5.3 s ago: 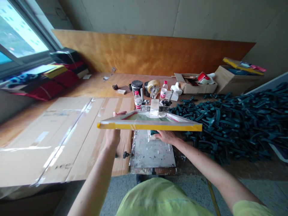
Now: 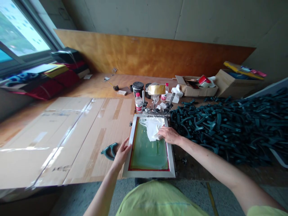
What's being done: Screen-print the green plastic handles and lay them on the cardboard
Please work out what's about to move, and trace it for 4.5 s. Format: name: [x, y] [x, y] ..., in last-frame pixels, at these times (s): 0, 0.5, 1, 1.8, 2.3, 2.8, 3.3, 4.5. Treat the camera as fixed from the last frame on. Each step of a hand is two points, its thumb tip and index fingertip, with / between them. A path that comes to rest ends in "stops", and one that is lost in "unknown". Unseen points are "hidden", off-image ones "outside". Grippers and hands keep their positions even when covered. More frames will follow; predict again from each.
screen-printing frame with green mesh and yellow edge: [150, 146] [151, 146] [153, 112] [151, 107] [151, 107] [152, 139] [150, 145] [154, 106]
small wooden squeegee: [160, 133] [158, 126] hidden hidden hidden [157, 111] [155, 125] hidden
green plastic handle: hidden hidden [157, 134] [101, 164] [109, 161] stops
green plastic handle: hidden hidden hidden hidden [159, 134] hidden hidden [98, 164]
left hand: [131, 144]/[129, 139] [132, 143]/[128, 138] [119, 108]/[128, 112] [101, 159]/[106, 164] [115, 126]/[116, 130] [120, 130]/[126, 129] [131, 145]/[127, 139] [117, 103]/[128, 107]
right hand: [162, 134]/[159, 136] [157, 129]/[154, 126] [164, 130]/[164, 125] [183, 133]/[181, 135] [160, 136]/[159, 135] unknown

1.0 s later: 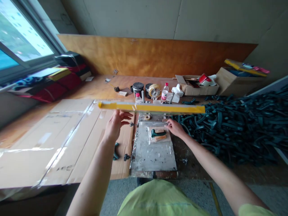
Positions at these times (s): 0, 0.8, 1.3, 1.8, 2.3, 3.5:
screen-printing frame with green mesh and yellow edge: [152, 111] [150, 106] [150, 106] [151, 138] [151, 145] [152, 105]
small wooden squeegee: hidden hidden hidden [157, 110] [155, 124] hidden
green plastic handle: [158, 134] [102, 163] [106, 158] stops
green plastic handle: hidden hidden [159, 133] hidden hidden [98, 162]
left hand: [119, 108]/[127, 112] [103, 159]/[107, 163] [115, 126]/[117, 130] [120, 129]/[126, 129] [131, 145]/[128, 139] [116, 103]/[127, 107]
right hand: [164, 130]/[164, 124] [184, 132]/[182, 134] [161, 135]/[159, 135] unknown

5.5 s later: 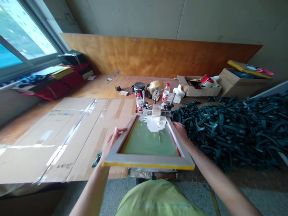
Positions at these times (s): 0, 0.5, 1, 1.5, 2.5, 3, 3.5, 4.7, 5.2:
screen-printing frame with green mesh and yellow edge: [151, 139] [150, 145] [150, 146] [150, 143] [163, 106] stops
small wooden squeegee: [156, 111] [155, 125] [155, 134] [157, 112] hidden hidden hidden [158, 107] [158, 107]
green plastic handle: [115, 148] [115, 148] [115, 148] [115, 148] [115, 148] [115, 148] [115, 148] [109, 107] [112, 99]
green plastic handle: [109, 153] [109, 153] [109, 153] [109, 153] [109, 153] [109, 153] [109, 153] [101, 105] [106, 97]
green plastic handle: [103, 159] [103, 159] [103, 159] [103, 159] [103, 159] [103, 159] [103, 159] [94, 104] [101, 97]
green plastic handle: [97, 160] [97, 160] [97, 160] [97, 160] [97, 160] [97, 160] [97, 160] [92, 106] [98, 98]
green plastic handle: hidden hidden hidden hidden [126, 156] [96, 172] [96, 170] [92, 110] [96, 102]
left hand: [120, 129]/[127, 129] [130, 145]/[130, 140] [130, 144]/[129, 140] [123, 132]/[127, 132] [127, 154]/[130, 158] [95, 171]/[105, 170] [97, 166]/[100, 170] [110, 110]/[106, 110] [114, 104]/[109, 101]

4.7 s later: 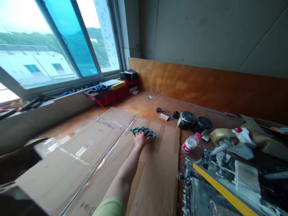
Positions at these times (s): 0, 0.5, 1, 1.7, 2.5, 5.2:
screen-printing frame with green mesh and yellow edge: [238, 195] [238, 195] [238, 195] outside outside [236, 211]
small wooden squeegee: [247, 180] [247, 180] [247, 180] [247, 180] outside outside
green plastic handle: [152, 134] [153, 123] stops
green plastic handle: [147, 132] [150, 121] [150, 123] stops
green plastic handle: [143, 131] [146, 120] [146, 123] stops
green plastic handle: [139, 131] [142, 120] [143, 123] stops
green plastic handle: [134, 132] [139, 122] stops
left hand: [150, 137]/[144, 134] [153, 128]/[149, 123] [158, 175]/[154, 169] outside outside/[178, 209] outside

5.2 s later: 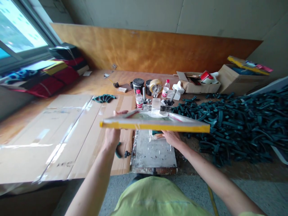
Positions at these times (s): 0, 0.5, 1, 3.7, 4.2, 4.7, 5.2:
screen-printing frame with green mesh and yellow edge: [154, 121] [152, 143] [151, 143] [152, 137] [152, 143] stops
small wooden squeegee: [156, 105] [154, 115] [158, 127] [157, 108] [155, 120] [157, 130] [158, 110]
green plastic handle: [157, 133] hidden hidden hidden [113, 153] stops
left hand: [117, 115]/[126, 117] [132, 143]/[129, 137] [132, 143]/[130, 138] [120, 128]/[128, 128] [132, 144]/[131, 139] [132, 143]/[131, 139] [125, 133]/[129, 132]
right hand: [165, 132]/[162, 130] [157, 119]/[155, 116] [162, 129]/[159, 131] unknown

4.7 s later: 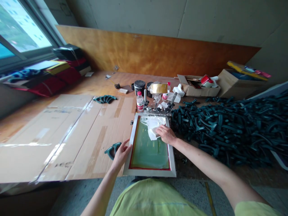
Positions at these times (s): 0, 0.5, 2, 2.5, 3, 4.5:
screen-printing frame with green mesh and yellow edge: [151, 145] [151, 145] [149, 106] [154, 106] [151, 143] [152, 140]
small wooden squeegee: [157, 131] [159, 112] hidden hidden [159, 111] [159, 111]
left hand: [132, 145]/[131, 140] [126, 134]/[129, 133] unknown
right hand: [161, 132]/[157, 134] [162, 112]/[161, 103] [183, 122]/[182, 119] [155, 133]/[151, 129] [170, 124]/[169, 120] [166, 107]/[166, 100]

